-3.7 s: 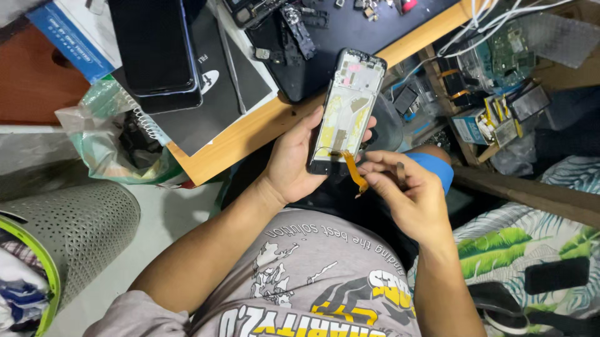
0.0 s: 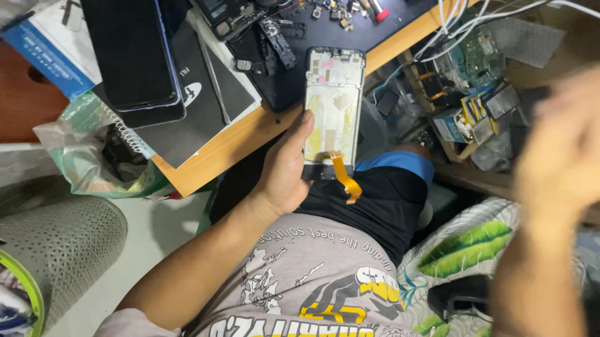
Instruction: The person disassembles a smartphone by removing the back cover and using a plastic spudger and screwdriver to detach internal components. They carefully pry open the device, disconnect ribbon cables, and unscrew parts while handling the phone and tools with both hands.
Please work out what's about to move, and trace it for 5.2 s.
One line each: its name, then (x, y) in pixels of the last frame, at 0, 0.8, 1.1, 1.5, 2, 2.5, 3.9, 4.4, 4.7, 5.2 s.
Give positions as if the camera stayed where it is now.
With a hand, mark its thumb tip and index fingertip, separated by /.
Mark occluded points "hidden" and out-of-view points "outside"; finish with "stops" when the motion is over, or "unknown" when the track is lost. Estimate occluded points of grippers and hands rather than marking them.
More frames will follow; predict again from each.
opened phone frame with orange ribbon cable: (333, 114) (340, 108) (334, 110) (329, 117) (331, 176) (351, 169) (345, 175) (340, 170) (353, 170) (364, 166)
black smartphone: (544, 265) (544, 265) (544, 265) (544, 265) (544, 265) (544, 265) (561, 230) (594, 233) (584, 233) (524, 229)
left hand: (306, 116)/(333, 101) (316, 152)/(315, 118) (316, 159)/(313, 117) (310, 154)/(307, 121) (315, 192)/(358, 152) (343, 194)/(359, 143) (333, 199)/(360, 148) (328, 194)/(352, 143) (341, 194)/(368, 144) (358, 194)/(384, 142)
right hand: (489, 140)/(501, 113) (346, 172)/(341, 151) (345, 171)/(340, 151) (351, 166)/(341, 154) (367, 187)/(356, 168) (510, 224)/(504, 227) (505, 220)/(529, 251) (514, 220)/(554, 249) (526, 221)/(559, 259) (435, 211)/(431, 200)

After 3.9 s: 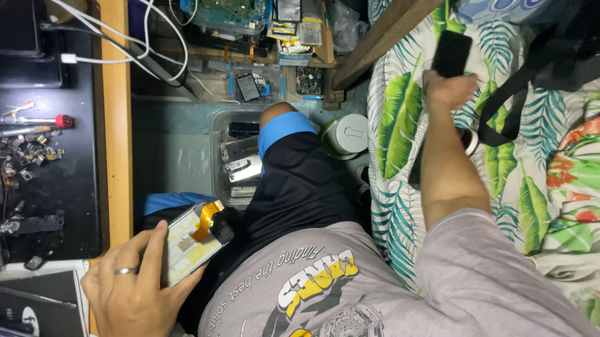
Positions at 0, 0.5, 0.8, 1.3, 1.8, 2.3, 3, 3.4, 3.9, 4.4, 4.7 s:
opened phone frame with orange ribbon cable: (180, 249) (176, 247) (176, 244) (160, 248) (144, 258) (164, 268) (144, 259) (137, 256) (128, 256) (143, 247) (148, 247)
black smartphone: (451, 58) (459, 47) (451, 56) (192, 266) stops
left hand: (198, 270)/(161, 224) (193, 268)/(155, 225) (196, 264)/(157, 220) (189, 264)/(141, 225) (160, 288)/(88, 257) (107, 258)/(160, 242) (119, 253)/(147, 230) (114, 252)/(149, 224) (108, 255)/(143, 226) (130, 244)/(156, 220) (130, 242)/(153, 215)
right hand: (431, 73)/(477, 76) (433, 69)/(485, 60) (440, 61)/(500, 64) (304, 178)/(298, 169) (195, 224)/(189, 220) (186, 211)/(181, 210) (141, 223)/(122, 203) (156, 180)/(144, 164) (171, 192)/(171, 186) (172, 198)/(173, 194) (153, 201)/(154, 198)

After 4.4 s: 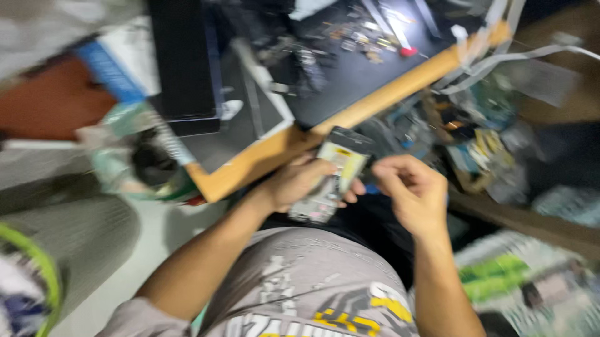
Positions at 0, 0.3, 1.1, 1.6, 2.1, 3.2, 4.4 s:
opened phone frame with orange ribbon cable: (330, 175) (326, 177) (312, 172) (316, 170) (328, 184) (331, 188) (319, 161)
silver screwdriver with red cap: (391, 25) (391, 25) (394, 33) (433, 85) (435, 174) (423, 175) (398, 163)
left hand: (333, 167)/(357, 171) (328, 163)/(352, 163) (310, 156)/(338, 159) (315, 155)/(342, 153) (330, 166)/(347, 136) (336, 175)/(350, 141) (309, 121)/(339, 106)
right hand: (380, 171)/(380, 168) (379, 162)/(379, 160) (405, 46)/(415, 47) (463, 108)/(459, 108) (438, 173)/(461, 174) (396, 170)/(424, 171) (383, 159)/(397, 158)

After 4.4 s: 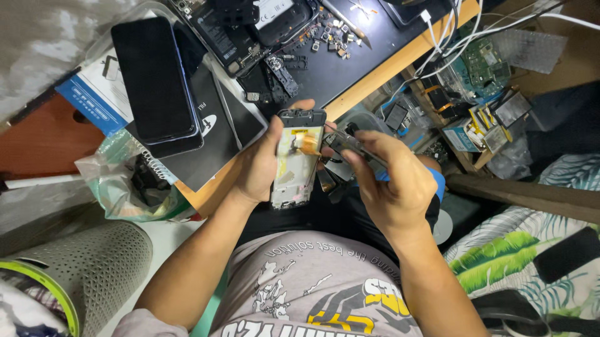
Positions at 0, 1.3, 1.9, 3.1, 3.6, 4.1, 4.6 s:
opened phone frame with orange ribbon cable: (297, 159) (295, 159) (295, 171) (295, 171) (304, 177) stops
silver screwdriver with red cap: (361, 154) (351, 144) (351, 151) (433, 144) (344, 139) (334, 135) (312, 70)
left hand: (280, 122)/(311, 102) (300, 155)/(310, 102) (299, 168)/(309, 114) (298, 167)/(308, 113) (308, 172)/(321, 120) (305, 171)/(317, 123) (304, 167)/(316, 138)
right hand: (356, 150)/(368, 148) (350, 145)/(357, 137) (344, 153)/(353, 138) (415, 136)/(421, 126) (329, 140)/(338, 141) (326, 140)/(339, 140) (299, 83)/(305, 78)

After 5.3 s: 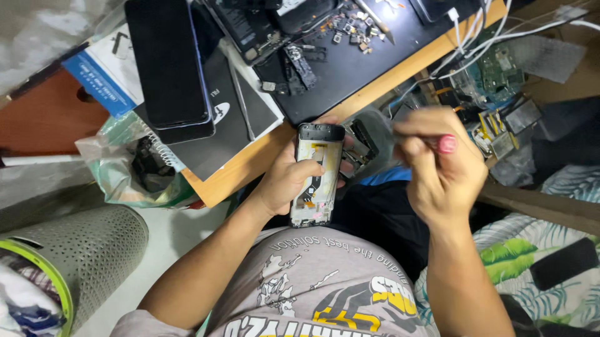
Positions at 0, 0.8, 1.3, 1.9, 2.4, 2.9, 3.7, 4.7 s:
silver screwdriver with red cap: (422, 139) (385, 170) (382, 168) (373, 161) (370, 157) (374, 160) (360, 158) (376, 144)
left hand: (321, 170)/(336, 119) (330, 177)/(348, 127) (333, 177)/(348, 130) (326, 172)/(344, 122) stops
right hand: (405, 132)/(403, 127) (374, 167)/(399, 167) (372, 165)/(384, 166) (370, 157)/(376, 148) (363, 159)/(369, 150) (361, 163)/(369, 147) (362, 161)/(358, 147) (360, 154)/(360, 137)

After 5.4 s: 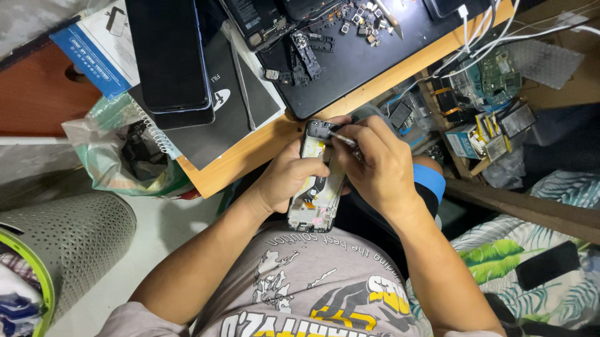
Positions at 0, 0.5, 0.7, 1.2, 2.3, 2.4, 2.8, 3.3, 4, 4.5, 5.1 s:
silver screwdriver with red cap: (348, 141) (336, 137) (331, 140) (330, 138) (387, 124) (386, 157) (368, 173) (368, 169) (362, 160) (353, 152) (359, 160)
left hand: (324, 172)/(348, 122) (319, 169)/(335, 142) (317, 171)/(337, 146) (318, 168)/(338, 145) (325, 166)/(341, 117) (328, 163)/(343, 119) (333, 160)/(350, 124) (334, 161)/(352, 124) (332, 162)/(348, 125) (327, 159)/(342, 124) (328, 159)/(343, 124)
right hand: (337, 144)/(343, 134) (332, 148)/(336, 135) (332, 156)/(332, 135) (331, 150)/(329, 127) (384, 145)/(392, 118) (381, 162)/(388, 145) (365, 176)/(377, 172) (366, 171)/(374, 168) (366, 169)/(358, 162) (352, 161)/(353, 149) (354, 163)/(351, 143)

